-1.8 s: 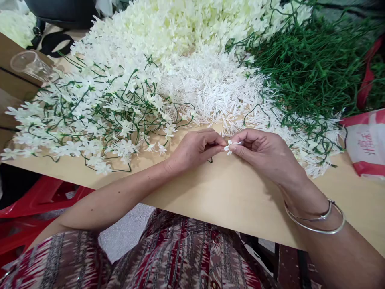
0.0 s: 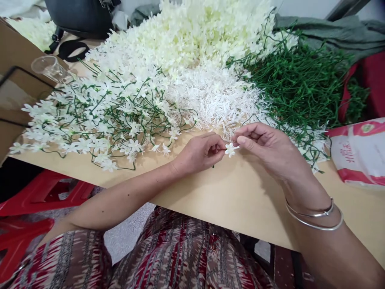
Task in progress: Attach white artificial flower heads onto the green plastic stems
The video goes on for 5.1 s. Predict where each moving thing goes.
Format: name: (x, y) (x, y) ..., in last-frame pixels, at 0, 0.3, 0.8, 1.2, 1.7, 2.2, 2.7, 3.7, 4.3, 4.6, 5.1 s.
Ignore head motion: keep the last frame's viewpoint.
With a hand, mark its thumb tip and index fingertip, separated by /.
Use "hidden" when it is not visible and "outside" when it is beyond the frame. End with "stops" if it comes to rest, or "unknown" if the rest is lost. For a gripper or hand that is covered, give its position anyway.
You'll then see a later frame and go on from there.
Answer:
green forked plastic stem: (214, 162) (217, 166) (217, 166) (217, 166) (217, 166) (217, 166) (217, 166) (217, 166) (217, 166) (216, 165) (198, 158)
white flower head: (230, 149) (233, 149) (233, 149) (233, 149) (233, 149) (233, 149) (233, 149) (233, 149) (233, 149) (233, 149) (205, 159)
white flower head: hidden hidden hidden hidden hidden (258, 113) (235, 123) (252, 136) (269, 131) (258, 135) (254, 138)
left hand: (224, 152)/(224, 153) (228, 150)/(226, 141) (218, 139)/(223, 138) (219, 137)/(222, 135) (263, 143)/(264, 144) (248, 117)/(252, 119) (235, 127)/(235, 120) (262, 133)/(252, 137) (213, 138)/(211, 136) (209, 154)/(203, 148) (193, 140)/(196, 144)
right hand: (233, 139)/(236, 136) (226, 122)/(227, 122) (273, 121)/(287, 123) (277, 125)/(281, 123) (311, 115)/(319, 110) (289, 122)/(288, 121) (253, 137)/(251, 139) (250, 136)/(252, 142) (262, 133)/(273, 130) (257, 137)/(261, 136) (252, 139)/(255, 137)

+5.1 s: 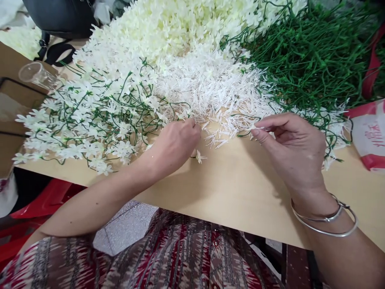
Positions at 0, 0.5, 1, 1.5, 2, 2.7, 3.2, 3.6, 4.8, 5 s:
green forked plastic stem: (193, 156) (208, 151) (212, 161) (213, 164) (212, 168) (213, 165) (214, 167) (215, 167) (213, 164) (218, 151)
white flower head: (200, 157) (228, 155) (233, 172) (231, 173) (229, 177) (235, 175) (234, 174) (235, 175) (216, 172) (228, 155)
white flower head: (253, 128) (247, 132) (240, 143) (233, 146) (228, 149) (233, 148) (229, 149) (230, 149) (230, 147) (228, 133)
left hand: (187, 136)/(191, 140) (207, 139)/(208, 139) (229, 147)/(227, 146) (230, 151)/(226, 150) (227, 152)/(225, 153) (229, 152)/(228, 150) (228, 151)/(227, 151) (229, 150)/(228, 151) (230, 149)/(227, 153) (228, 140)/(222, 141)
right hand: (251, 130)/(254, 128) (243, 136)/(248, 131) (233, 143)/(237, 142) (229, 145)/(233, 146) (224, 147)/(230, 151) (226, 147)/(235, 148) (223, 148)/(232, 152) (225, 147)/(233, 150) (224, 149)/(233, 148) (245, 132)/(244, 130)

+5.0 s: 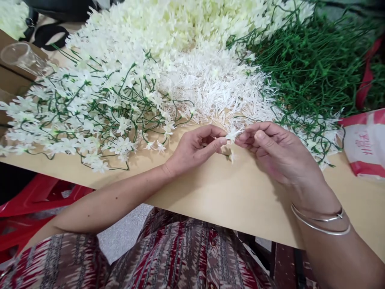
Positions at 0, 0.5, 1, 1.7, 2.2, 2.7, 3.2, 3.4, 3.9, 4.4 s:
green forked plastic stem: (223, 152) (215, 140) hidden hidden hidden hidden hidden hidden hidden hidden
white flower head: (232, 157) (231, 146) hidden hidden hidden hidden hidden hidden hidden hidden
white flower head: (233, 135) (225, 115) hidden hidden hidden hidden hidden hidden hidden hidden
green forked plastic stem: (247, 118) (247, 118) (250, 127) (231, 127) (217, 155) (215, 172) (217, 172) (215, 174) stops
left hand: (234, 141)/(226, 142) (217, 120)/(215, 121) unknown
right hand: (251, 134)/(248, 132) (263, 127)/(262, 126) (259, 128)/(250, 122) (226, 149)/(221, 147) (254, 129)/(250, 129) (254, 84)/(247, 76) (259, 84)/(251, 85) (248, 87)/(241, 88) (227, 125)/(227, 127) (245, 123)/(248, 126)

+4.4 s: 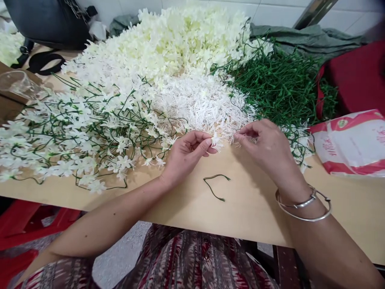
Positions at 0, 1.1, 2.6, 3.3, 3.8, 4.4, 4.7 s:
green forked plastic stem: (211, 184) (211, 184) (215, 191) (208, 167) (210, 167) (212, 168) (211, 170)
white flower head: (215, 142) (216, 142) (237, 129) (226, 147) (228, 148) (224, 149) (221, 149)
left hand: (215, 141)/(211, 143) (217, 139)/(214, 141) (224, 170)/(223, 177) (222, 147)/(215, 147) (220, 149)/(219, 147) (222, 151)/(218, 151) (222, 151)/(217, 155)
right hand: (235, 135)/(238, 137) (221, 142)/(217, 145) (232, 131)/(237, 129) (220, 149)/(224, 148) (223, 150)/(226, 149) (220, 150)/(226, 150) (215, 151)/(223, 152)

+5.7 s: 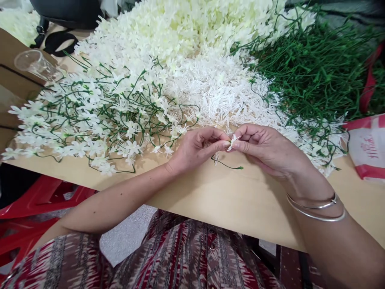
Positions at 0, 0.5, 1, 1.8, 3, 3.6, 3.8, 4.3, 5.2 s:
green forked plastic stem: (224, 162) (223, 181) (217, 178) stops
white flower head: (233, 142) (244, 171) stops
handful of white flower heads: hidden hidden hidden (255, 15) (247, 41) (252, 124) (247, 126) (240, 142) (240, 142)
left hand: (235, 144)/(228, 147) (239, 172)/(239, 170) (222, 147)/(214, 146) (226, 106)/(234, 92) (232, 59)/(234, 37) (234, 142)/(239, 126) (234, 139)/(235, 128) (226, 114)/(237, 112) (238, 112)/(234, 110)
right hand: (227, 145)/(235, 142) (252, 119)/(258, 122) (250, 128)/(249, 133) (247, 122)/(243, 122) (239, 122)/(232, 122) (257, 120)/(249, 119) (272, 110)/(267, 110) (286, 102)/(282, 104) (255, 120)/(258, 122)

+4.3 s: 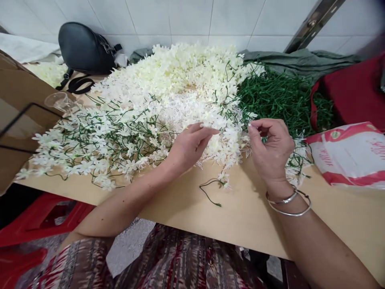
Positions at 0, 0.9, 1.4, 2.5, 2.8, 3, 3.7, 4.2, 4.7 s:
green forked plastic stem: (206, 189) (206, 189) (206, 189) (206, 189) (206, 189) (206, 189) (218, 195) (226, 200) (202, 168)
white flower head: (224, 182) (224, 182) (224, 182) (224, 182) (224, 182) (224, 182) (232, 185) (237, 186) (225, 176)
white flower head: hidden (220, 136) (217, 137) (226, 138) (230, 138) (225, 142) (247, 131) (246, 130) (221, 149)
left hand: (208, 136)/(218, 134) (215, 134)/(213, 133) (215, 137)/(215, 135) (219, 143)/(222, 139) (218, 144)/(224, 143) (222, 146)/(224, 143) (215, 209)/(215, 205) (228, 205)/(225, 203) (213, 151)/(209, 147)
right hand: (250, 126)/(249, 127) (229, 140)/(231, 141) (223, 145)/(224, 148) (222, 142)/(234, 129) (223, 144)/(228, 134) (226, 142)/(227, 141) (240, 131)/(249, 134) (241, 129)/(248, 134) (218, 148)/(220, 147)

